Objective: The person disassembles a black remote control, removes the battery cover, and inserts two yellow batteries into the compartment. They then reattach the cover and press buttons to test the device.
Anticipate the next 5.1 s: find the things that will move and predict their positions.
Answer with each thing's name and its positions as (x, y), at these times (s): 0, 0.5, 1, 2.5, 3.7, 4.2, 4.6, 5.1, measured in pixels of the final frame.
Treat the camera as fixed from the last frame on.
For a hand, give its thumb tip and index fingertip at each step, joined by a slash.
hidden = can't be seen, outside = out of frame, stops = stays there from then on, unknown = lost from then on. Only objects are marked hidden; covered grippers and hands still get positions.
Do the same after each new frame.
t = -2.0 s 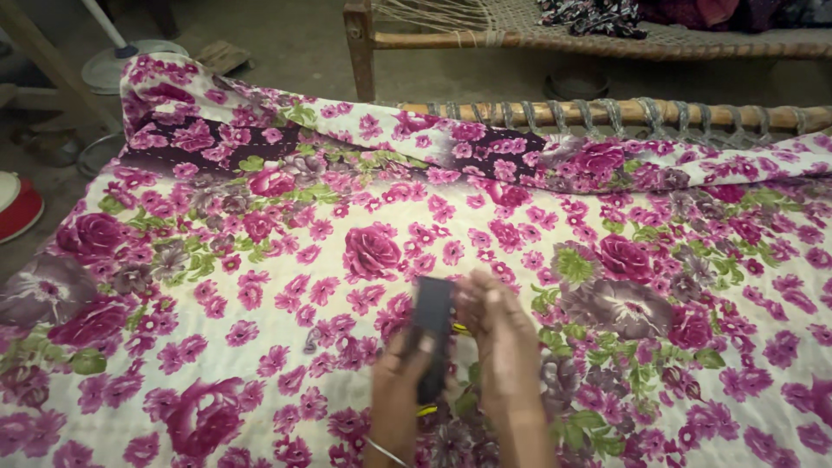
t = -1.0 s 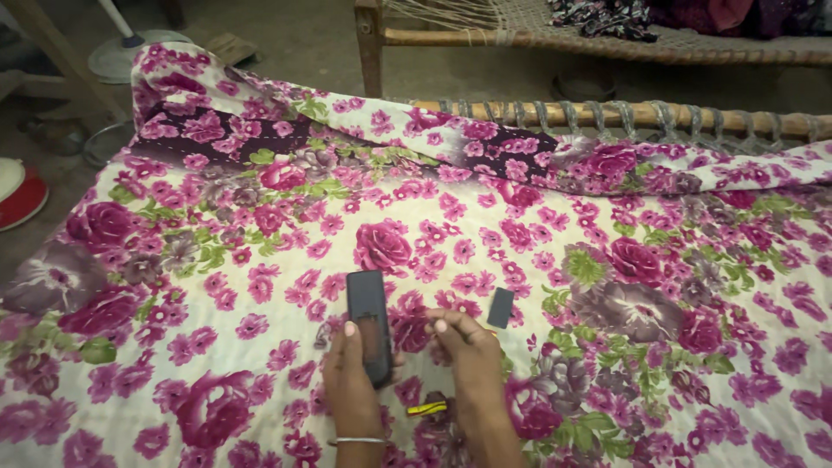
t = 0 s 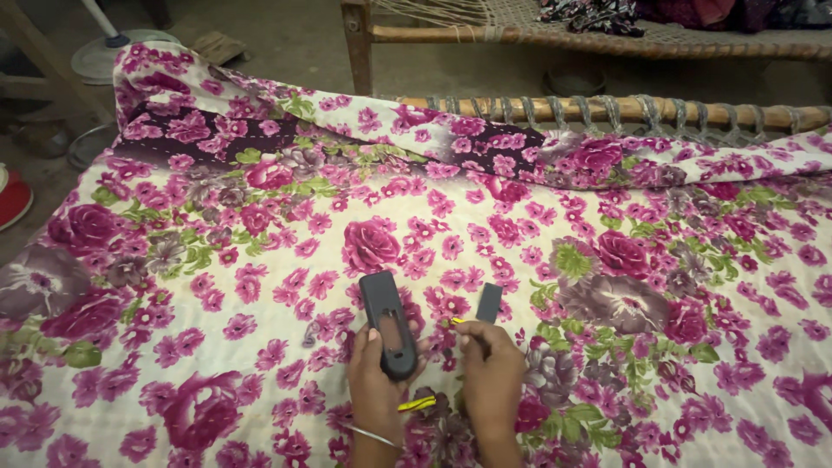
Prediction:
black remote control: (387, 324) (396, 323) (407, 323) (406, 325) (405, 325) (407, 324) (423, 316) (439, 304)
left hand: (371, 334)/(387, 318) (382, 333)/(398, 318) (394, 333)/(404, 315) (392, 333)/(402, 314) (391, 331)/(403, 315) (394, 332)/(403, 313) (419, 321)/(417, 311) (448, 305)/(437, 284)
right hand: (468, 341)/(462, 330) (438, 363)/(446, 355) (427, 355)/(428, 347) (419, 361)/(418, 354) (444, 344)/(453, 324) (487, 345)/(498, 336) (515, 341)/(514, 330) (526, 321)/(529, 312)

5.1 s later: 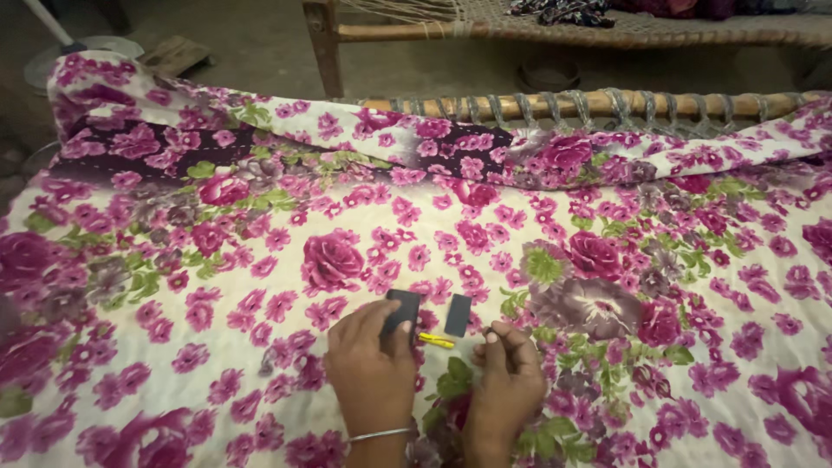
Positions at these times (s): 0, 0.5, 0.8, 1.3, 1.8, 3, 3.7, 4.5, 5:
black battery cover: (458, 315) (458, 315) (461, 314) (451, 322) (410, 307) (411, 312) (406, 315) (408, 318) (411, 326)
left hand: (404, 328)/(392, 305) (467, 316)/(461, 286) (452, 305)/(449, 291) (448, 322)/(447, 311) (406, 325)/(409, 319) (404, 331)/(408, 327) (413, 329)/(399, 306) (396, 331)/(391, 298) (394, 331)/(395, 306)
right hand: (493, 338)/(496, 327) (506, 329)/(508, 320) (504, 320)/(506, 312) (486, 317)/(486, 307) (462, 333)/(458, 315) (449, 339)/(451, 309) (432, 354)/(435, 317) (444, 342)/(430, 327) (446, 347)/(441, 329)

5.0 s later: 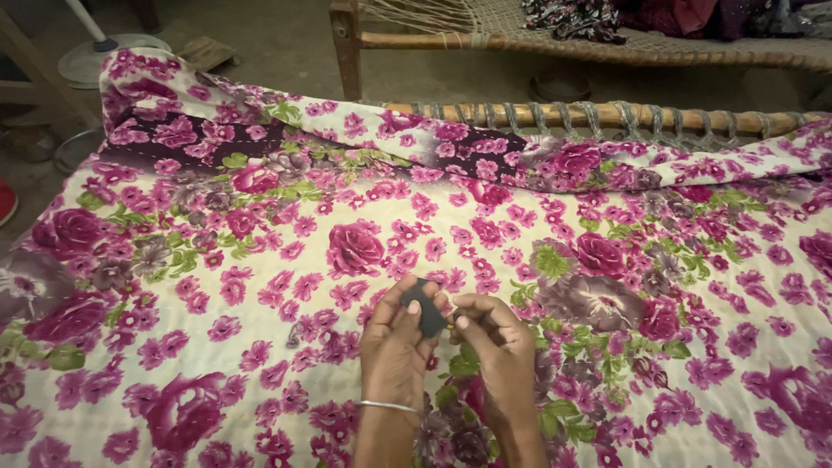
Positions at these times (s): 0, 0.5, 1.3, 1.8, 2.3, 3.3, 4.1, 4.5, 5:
black remote control: (413, 304) (413, 304) (413, 304) (413, 304) (414, 319) (411, 320) (406, 320) stops
black battery cover: (422, 308) (418, 315) (435, 311) (455, 321) (449, 321) (465, 320) (473, 338) stops
left hand: (411, 303)/(412, 282) (414, 305)/(412, 281) (429, 312)/(431, 303) (378, 320)/(373, 308) (433, 349)/(396, 330) (404, 344)/(412, 331) (401, 334)/(407, 325) (395, 332)/(399, 323) (399, 335)/(396, 323)
right hand: (458, 319)/(454, 303) (452, 328)/(449, 318) (442, 326)/(442, 306) (461, 330)/(464, 313) (448, 336)/(448, 330) (473, 334)/(476, 325) (450, 341)/(447, 336) (444, 350)/(442, 345) (442, 359)/(440, 347)

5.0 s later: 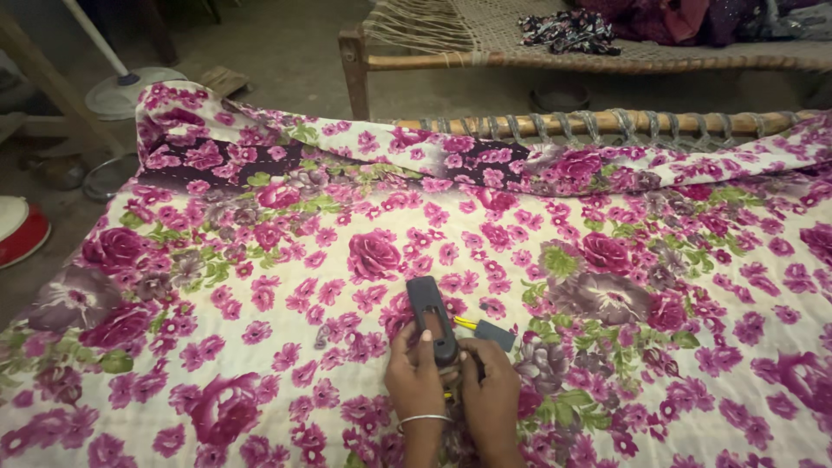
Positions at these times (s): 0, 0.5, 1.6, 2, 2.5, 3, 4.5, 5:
black battery cover: (494, 335) (494, 335) (493, 334) (512, 335) (511, 348) (509, 365) stops
right hand: (468, 356)/(465, 345) (538, 367)/(537, 349) (506, 348)/(516, 328) (526, 335)/(527, 334) (487, 314)/(488, 307) (440, 301)/(437, 293) (486, 281)/(484, 276) (504, 311)/(500, 299)

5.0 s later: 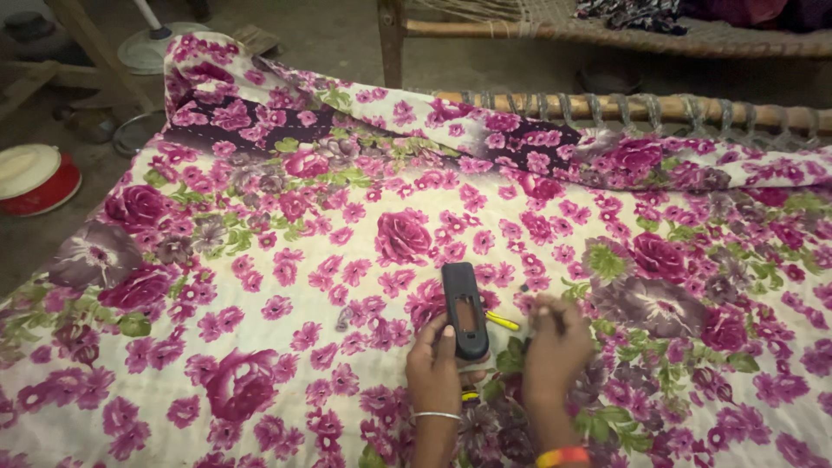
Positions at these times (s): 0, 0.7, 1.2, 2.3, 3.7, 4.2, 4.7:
black remote control: (465, 311) (464, 308) (463, 309) (439, 302) stops
yellow battery: (502, 320) (512, 309) (496, 314) (473, 334) (459, 314) stops
left hand: (449, 329)/(452, 317) (460, 336)/(455, 318) (459, 341)/(459, 322) (440, 337)/(434, 319) (446, 337)/(429, 326) (411, 355)/(441, 306) (368, 387)/(426, 299)
right hand: (541, 311)/(538, 298) (516, 324)/(510, 317) (506, 335)/(509, 321) (492, 332)/(494, 325) (469, 339)/(477, 310) (498, 405)/(449, 322) (552, 352)/(458, 280)

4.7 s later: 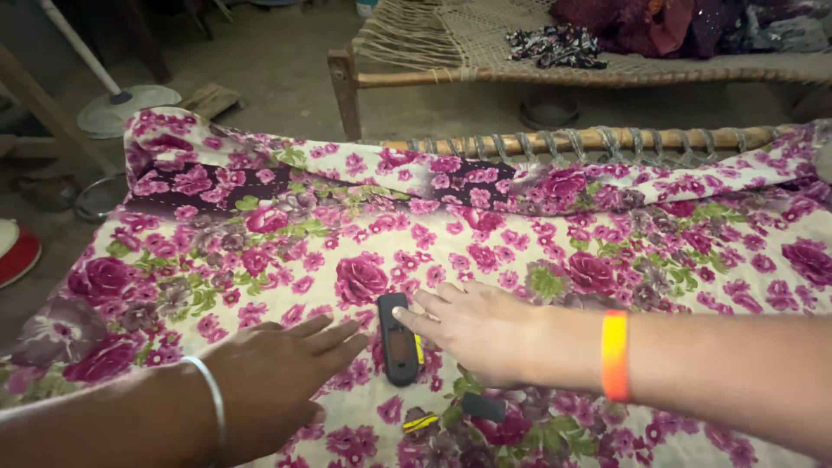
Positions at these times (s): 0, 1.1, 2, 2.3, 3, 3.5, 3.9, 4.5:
black remote control: (397, 338) (397, 338) (397, 338) (397, 338) (397, 338) (397, 338) (391, 304) (377, 303)
yellow battery: (419, 348) (419, 348) (419, 348) (419, 348) (419, 348) (419, 348) (419, 348) (404, 309)
left hand: (317, 415)/(366, 329) (387, 357)/(385, 292) (394, 356)/(384, 289) (391, 353)/(384, 285) (399, 352)/(382, 287) (398, 355)/(390, 288) (395, 336)/(390, 295) (401, 328)/(383, 303)
right hand: (480, 364)/(394, 309) (421, 338)/(402, 285) (417, 342)/(405, 285) (416, 340)/(407, 286) (420, 336)/(406, 294) (420, 338)/(407, 294) (416, 328)/(412, 292) (407, 308)/(408, 282)

